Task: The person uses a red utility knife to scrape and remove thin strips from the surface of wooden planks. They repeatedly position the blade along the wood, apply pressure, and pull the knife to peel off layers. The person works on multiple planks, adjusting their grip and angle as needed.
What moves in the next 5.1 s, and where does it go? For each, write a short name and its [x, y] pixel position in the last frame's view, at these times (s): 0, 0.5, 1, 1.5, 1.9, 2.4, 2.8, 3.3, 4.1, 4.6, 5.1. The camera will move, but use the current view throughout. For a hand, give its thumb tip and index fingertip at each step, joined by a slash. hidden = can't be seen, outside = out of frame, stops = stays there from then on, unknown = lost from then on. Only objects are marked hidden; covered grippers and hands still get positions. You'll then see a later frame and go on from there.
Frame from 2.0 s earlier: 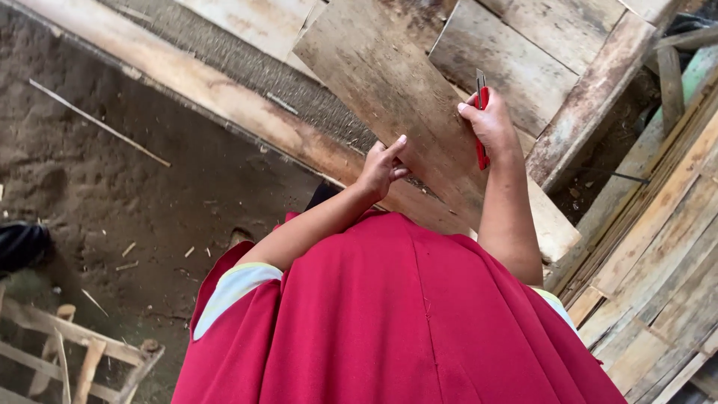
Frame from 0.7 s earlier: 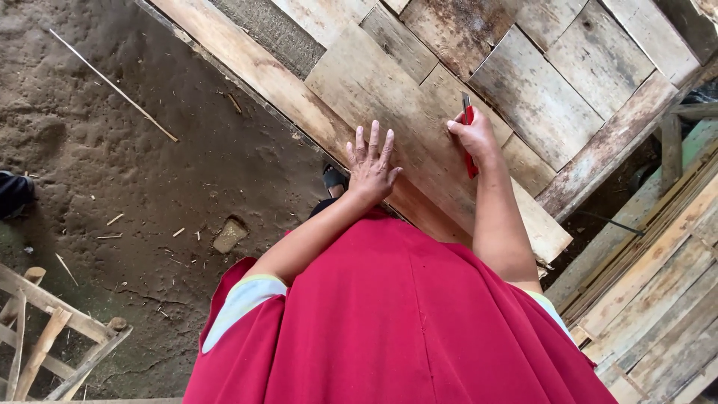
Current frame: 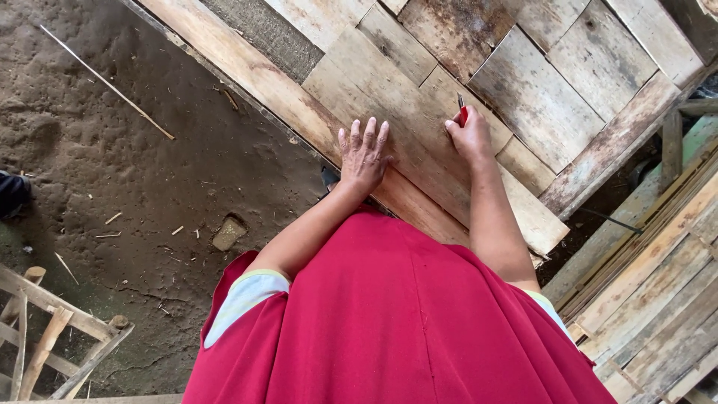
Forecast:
red utility knife: [463, 119] [461, 116] [493, 145] [499, 160] [508, 153] [414, 101] [348, 70] [342, 67] [366, 89] [371, 93] [384, 103]
long thin wooden plank: [424, 144] [423, 144] [424, 147] [427, 143] [430, 145] [433, 157] [426, 150] stops
left hand: [390, 160]/[387, 125] [390, 160]/[386, 123] [396, 161]/[386, 119] [398, 159]/[387, 119] [400, 155]/[386, 118] [387, 147]/[369, 105] [386, 147]/[355, 100] [387, 145]/[358, 101] [386, 144]/[355, 94] [367, 129]/[356, 76] [373, 120]/[371, 79]
right hand: [445, 123]/[454, 121] [445, 123]/[455, 122] [475, 153]/[489, 145] [478, 169]/[499, 161] [499, 170]/[513, 153] [404, 105]/[408, 90] [344, 83]/[356, 66] [344, 86]/[353, 71] [369, 105]/[377, 96] [373, 110]/[383, 97] [387, 120]/[394, 111]

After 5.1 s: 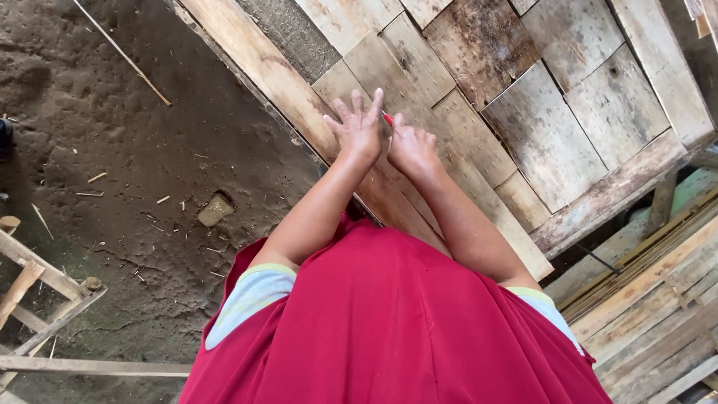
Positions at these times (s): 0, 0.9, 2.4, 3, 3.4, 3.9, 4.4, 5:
red utility knife: [389, 120] [407, 139] [451, 135] [543, 162] [546, 170] [552, 168] [548, 171] [537, 182]
long thin wooden plank: [426, 166] [426, 166] [436, 131] [494, 169] [503, 178] [494, 181] stops
left hand: [376, 134]/[380, 93] [390, 162]/[387, 105] [411, 128]/[410, 125] [510, 134]/[510, 134] [527, 150]/[554, 125] [497, 192]/[544, 154] [497, 182]/[547, 153] [497, 156]/[548, 151]
right hand: [390, 138]/[399, 129] [408, 156]/[416, 145] [445, 156]/[461, 143] [525, 167]/[544, 172] [532, 170]/[545, 178] [539, 171]/[547, 174] [531, 177]/[547, 180] [524, 190]/[531, 192]

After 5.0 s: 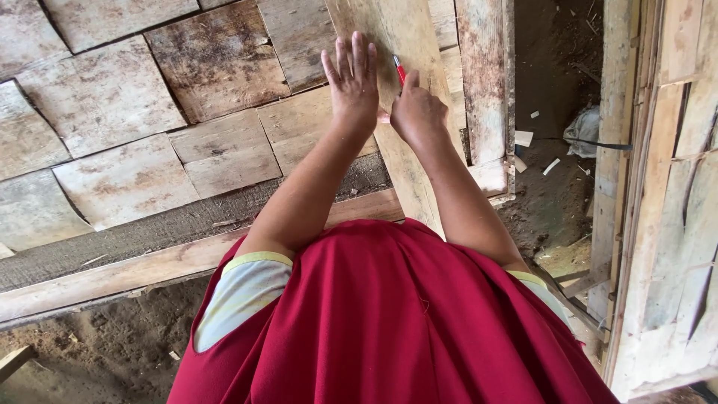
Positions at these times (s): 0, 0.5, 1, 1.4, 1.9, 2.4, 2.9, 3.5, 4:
red utility knife: [401, 74] [407, 86] [413, 101] [418, 115] [420, 120] [425, 137] [425, 139] [433, 159] [436, 170]
left hand: [351, 103]/[371, 44] [378, 128]/[387, 65] [382, 130]/[399, 59] [397, 137]/[403, 65] [395, 143]/[411, 83] [408, 151]/[409, 85] [411, 160]/[412, 104] [417, 163]/[416, 114] [426, 174]/[415, 114]
right hand: [400, 96]/[409, 83] [408, 106]/[414, 95] [418, 121]/[427, 97] [419, 136]/[423, 126] [424, 142]/[425, 132] [430, 164]/[431, 145] [424, 159]/[437, 135] [441, 184]/[438, 166] [448, 194]/[441, 178]

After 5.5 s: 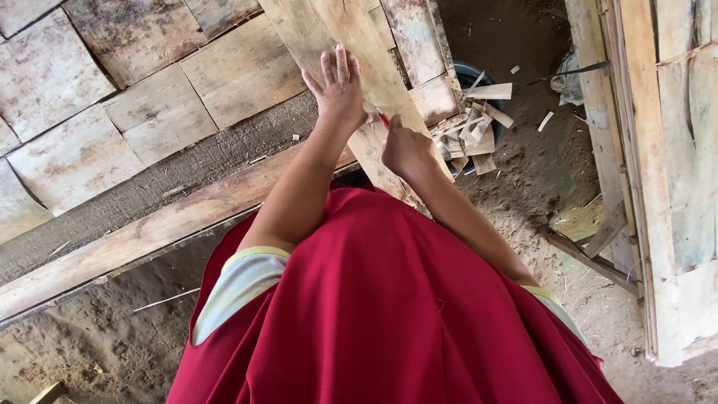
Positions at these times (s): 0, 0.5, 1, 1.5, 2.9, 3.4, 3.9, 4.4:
red utility knife: [385, 120] [385, 122] [395, 138] [400, 148] [418, 178] [422, 187] [423, 192] [420, 116]
left hand: [365, 117]/[351, 52] [380, 130]/[356, 68] [358, 123]/[368, 75] [370, 139]/[372, 76] [365, 142]/[371, 74] [356, 145]/[370, 76] [362, 142]/[369, 76] [379, 134]/[371, 79]
right hand: [395, 145]/[395, 133] [398, 147]/[395, 128] [408, 166]/[407, 133] [413, 175]/[413, 156] [426, 207]/[428, 189] [436, 209]/[434, 194] [429, 212]/[435, 204] [415, 131]/[424, 120]

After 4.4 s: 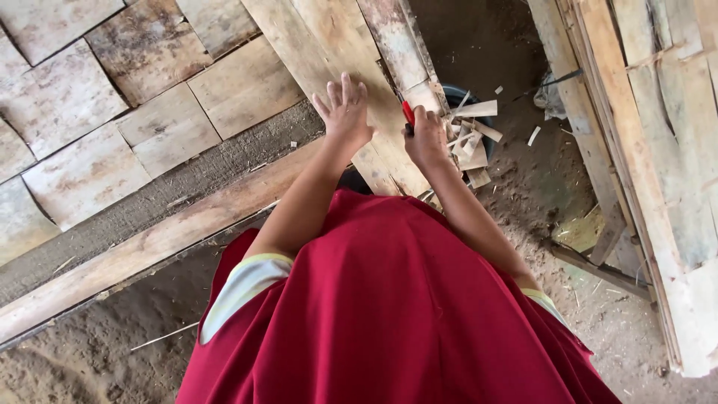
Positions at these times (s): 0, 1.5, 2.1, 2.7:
red utility knife: [408, 116] [418, 67] [306, 35] outside
long thin wooden plank: [334, 58] [227, 58] [143, 101] [100, 61]
narrow wooden strip: hidden [363, 10] [186, 19] [80, 6]
left hand: [371, 131]/[361, 82] [258, 73]/[259, 78] [183, 109]/[184, 111] [67, 85]/[17, 49]
right hand: [405, 130]/[413, 119] [390, 77]/[416, 58] [297, 59]/[302, 33] outside

